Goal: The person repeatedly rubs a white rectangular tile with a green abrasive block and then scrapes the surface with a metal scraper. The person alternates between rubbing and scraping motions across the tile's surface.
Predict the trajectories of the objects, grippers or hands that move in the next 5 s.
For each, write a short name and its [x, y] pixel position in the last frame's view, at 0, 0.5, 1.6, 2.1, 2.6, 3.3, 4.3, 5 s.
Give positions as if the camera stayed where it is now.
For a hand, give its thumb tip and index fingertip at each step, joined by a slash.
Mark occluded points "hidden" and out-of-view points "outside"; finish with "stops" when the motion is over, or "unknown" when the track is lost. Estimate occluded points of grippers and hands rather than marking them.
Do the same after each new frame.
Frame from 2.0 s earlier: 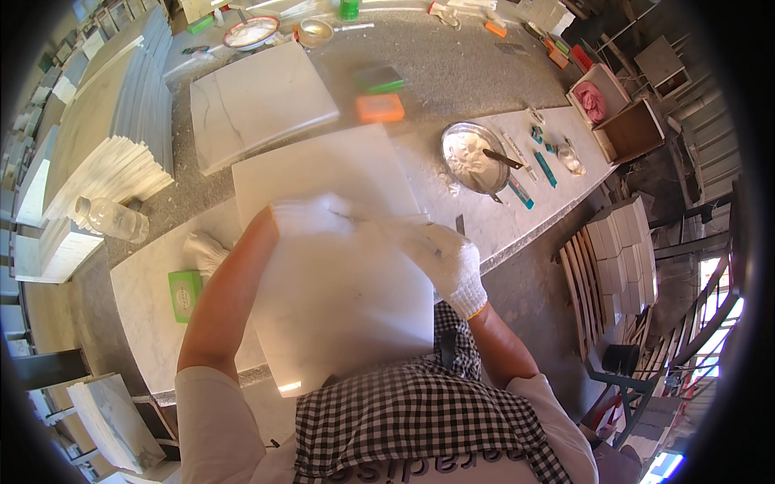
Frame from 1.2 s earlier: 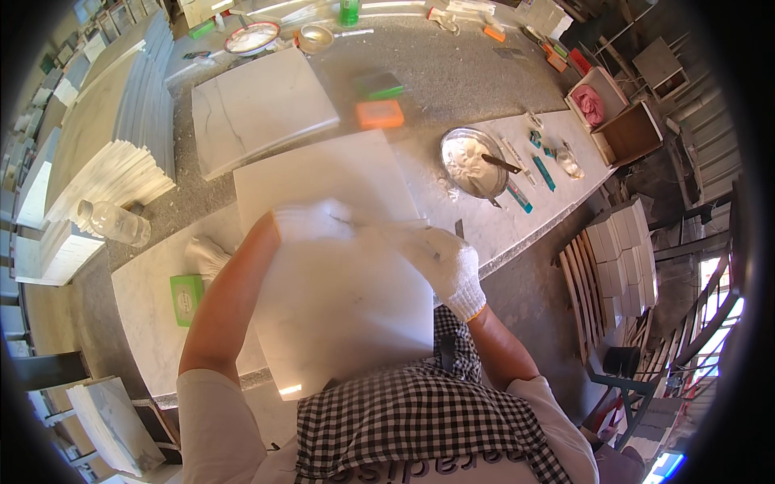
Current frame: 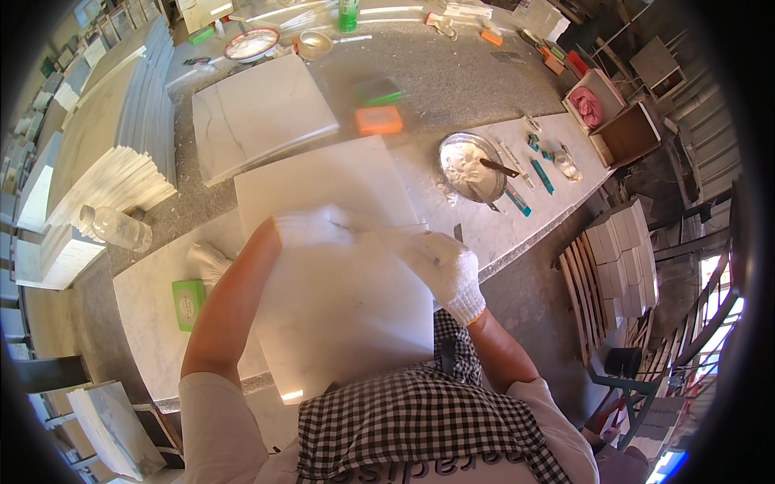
small white glue bottle with nozzle: [409, 248] [410, 247] [410, 247] [410, 247] [420, 244] [472, 167] [458, 153] [458, 153]
left hand: [350, 241]/[361, 231] [349, 241]/[359, 233] [350, 240]/[361, 230] [348, 240]/[359, 229] [348, 228]/[348, 211] [317, 235]/[303, 248] [317, 230]/[303, 247] [319, 229]/[304, 245]
right hand: [407, 253]/[412, 243] [407, 254]/[413, 243] [409, 251]/[412, 244] [406, 250]/[408, 241] [422, 249]/[422, 237] [474, 174]/[473, 156] [476, 198]/[477, 187] [484, 193]/[482, 191]

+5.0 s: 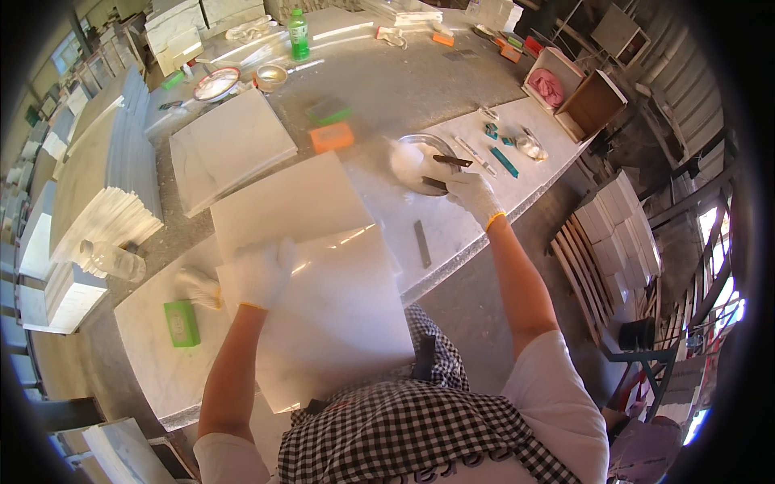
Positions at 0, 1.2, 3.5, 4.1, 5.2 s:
flat metal scraper blade: [437, 184] [349, 234] [340, 240] [427, 204] [340, 226]
right hand: [446, 188]/[445, 187] [378, 236]/[369, 232] [357, 275]/[352, 256] [438, 215]/[436, 213] [352, 218]/[352, 219]

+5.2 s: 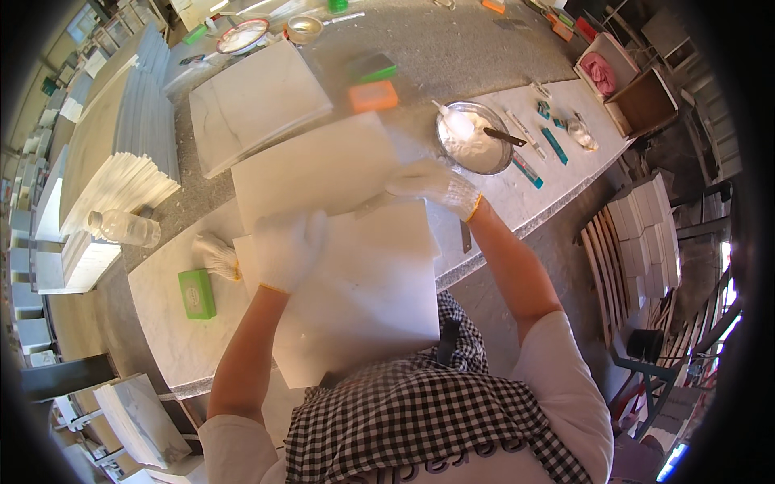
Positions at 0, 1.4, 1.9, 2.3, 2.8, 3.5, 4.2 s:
flat metal scraper blade: [378, 197] [477, 157] [479, 160] [481, 163] stops
small white glue bottle with nozzle: [458, 123] [458, 123] [459, 125] [438, 151] [416, 206] [415, 208] [425, 199]
right hand: [391, 189]/[389, 188] [493, 159]/[494, 162] [446, 130]/[450, 117] [434, 160]/[431, 153] [414, 210]/[412, 200] [410, 212]/[410, 203] [424, 202]/[417, 193]

